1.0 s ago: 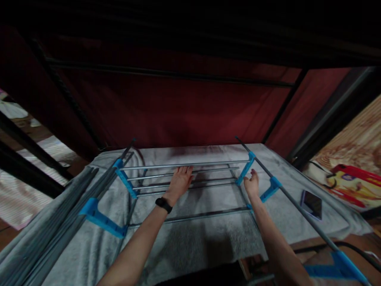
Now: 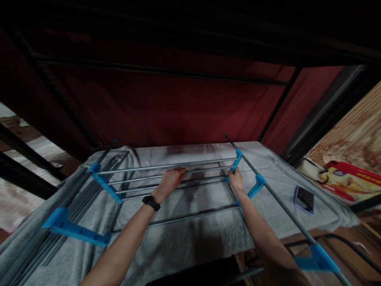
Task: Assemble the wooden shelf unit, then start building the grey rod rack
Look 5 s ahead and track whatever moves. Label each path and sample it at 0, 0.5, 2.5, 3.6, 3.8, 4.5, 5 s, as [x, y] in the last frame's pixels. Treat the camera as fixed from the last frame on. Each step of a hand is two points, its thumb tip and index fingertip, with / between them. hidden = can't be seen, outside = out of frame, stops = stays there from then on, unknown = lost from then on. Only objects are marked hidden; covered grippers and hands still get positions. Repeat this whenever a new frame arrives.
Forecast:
grey metal rod: [174, 173] [174, 173] [179, 175] [182, 175] stops
left hand: [185, 174]/[187, 173] [188, 174]/[190, 172] [164, 180]/[168, 179] [111, 188]/[109, 185] stops

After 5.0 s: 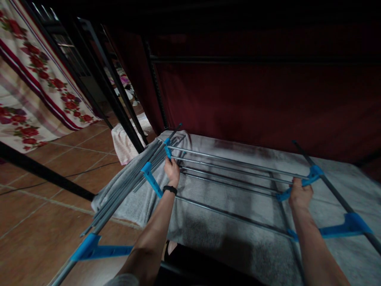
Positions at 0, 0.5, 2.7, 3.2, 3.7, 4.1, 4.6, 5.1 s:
grey rod rack with blue connectors: [227, 187] [227, 186] [228, 186] [228, 188] [230, 188] [231, 189] [235, 189] [235, 188]
grey metal rod: [230, 171] [230, 171] [233, 170] [233, 169] [235, 168] [237, 170] [241, 171] [241, 171]

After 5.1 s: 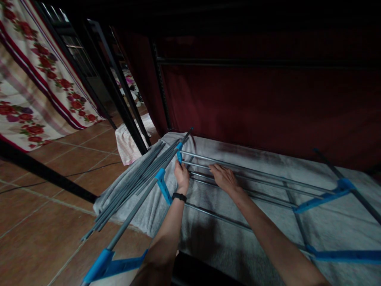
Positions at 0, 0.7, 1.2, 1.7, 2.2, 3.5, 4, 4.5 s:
grey rod rack with blue connectors: [243, 195] [237, 188] [234, 188] [232, 187] [228, 185] [230, 185] [229, 185] [227, 186]
grey metal rod: [250, 178] [238, 172] [234, 172] [229, 170] [225, 170] [229, 175] stops
left hand: [183, 164]/[184, 162] [223, 183]/[230, 172] [268, 185]/[279, 182] [273, 186]/[274, 183] [271, 186]/[270, 184] [285, 177]/[292, 177] [284, 177]/[291, 178] [252, 202]/[259, 197]
right hand: [212, 172]/[209, 170] [256, 193]/[251, 185] unknown

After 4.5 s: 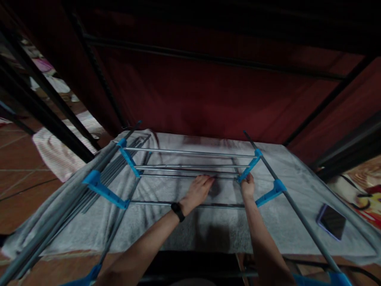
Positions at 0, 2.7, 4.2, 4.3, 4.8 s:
left hand: [209, 185]/[215, 179] [202, 186]/[207, 181] unknown
right hand: [242, 180]/[243, 173] [233, 187]/[238, 181] [232, 184]/[236, 180] [232, 185]/[236, 181] [185, 180]/[181, 171]

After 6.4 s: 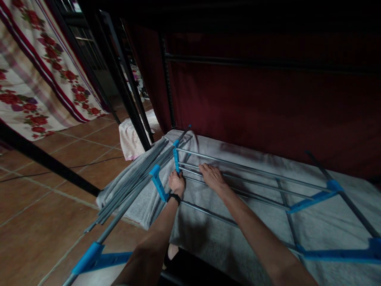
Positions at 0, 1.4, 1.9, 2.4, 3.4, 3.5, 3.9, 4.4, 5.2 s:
grey rod rack with blue connectors: [233, 193] [225, 187] [223, 186] [226, 186] [223, 187] [224, 187] [224, 186] [225, 187] [230, 188]
grey metal rod: [239, 178] [250, 176] stops
grey metal rod: [235, 188] [230, 182] [230, 182] [231, 180] [236, 178] [237, 178] [243, 178] [244, 188] [244, 188]
left hand: [180, 174]/[177, 172] [181, 173]/[179, 173] [191, 181]/[187, 175] [260, 195]/[267, 193] [262, 192]/[266, 190] [262, 192]/[265, 190] [264, 192]/[267, 190] [230, 192]/[234, 190] [179, 178]/[178, 177]
right hand: [205, 171]/[200, 170] [242, 201]/[236, 192] [290, 211]/[296, 207] [288, 204]/[290, 203] [289, 203]/[289, 199] [289, 203]/[290, 199] [290, 203]/[288, 200] [288, 204]/[287, 203] [292, 210]/[291, 210]

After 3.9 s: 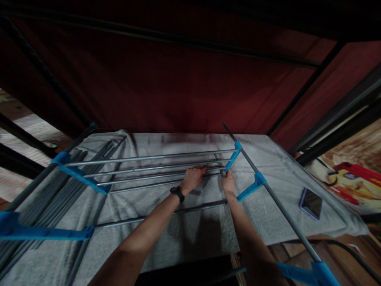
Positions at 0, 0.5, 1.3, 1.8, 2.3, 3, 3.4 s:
grey rod rack with blue connectors: [171, 182] [175, 182] [177, 182] [183, 186] [182, 186] [187, 186] [186, 186]
grey metal rod: [168, 174] [156, 190] stops
left hand: [203, 173]/[207, 169] [172, 188]/[177, 183] [110, 199]/[109, 197] [118, 197]/[116, 195] stops
right hand: [224, 172]/[224, 170] [224, 174]/[224, 173] [227, 176]/[228, 176] [230, 181]/[233, 180] [224, 187]/[233, 181] [167, 189]/[165, 187] [167, 189]/[165, 188]

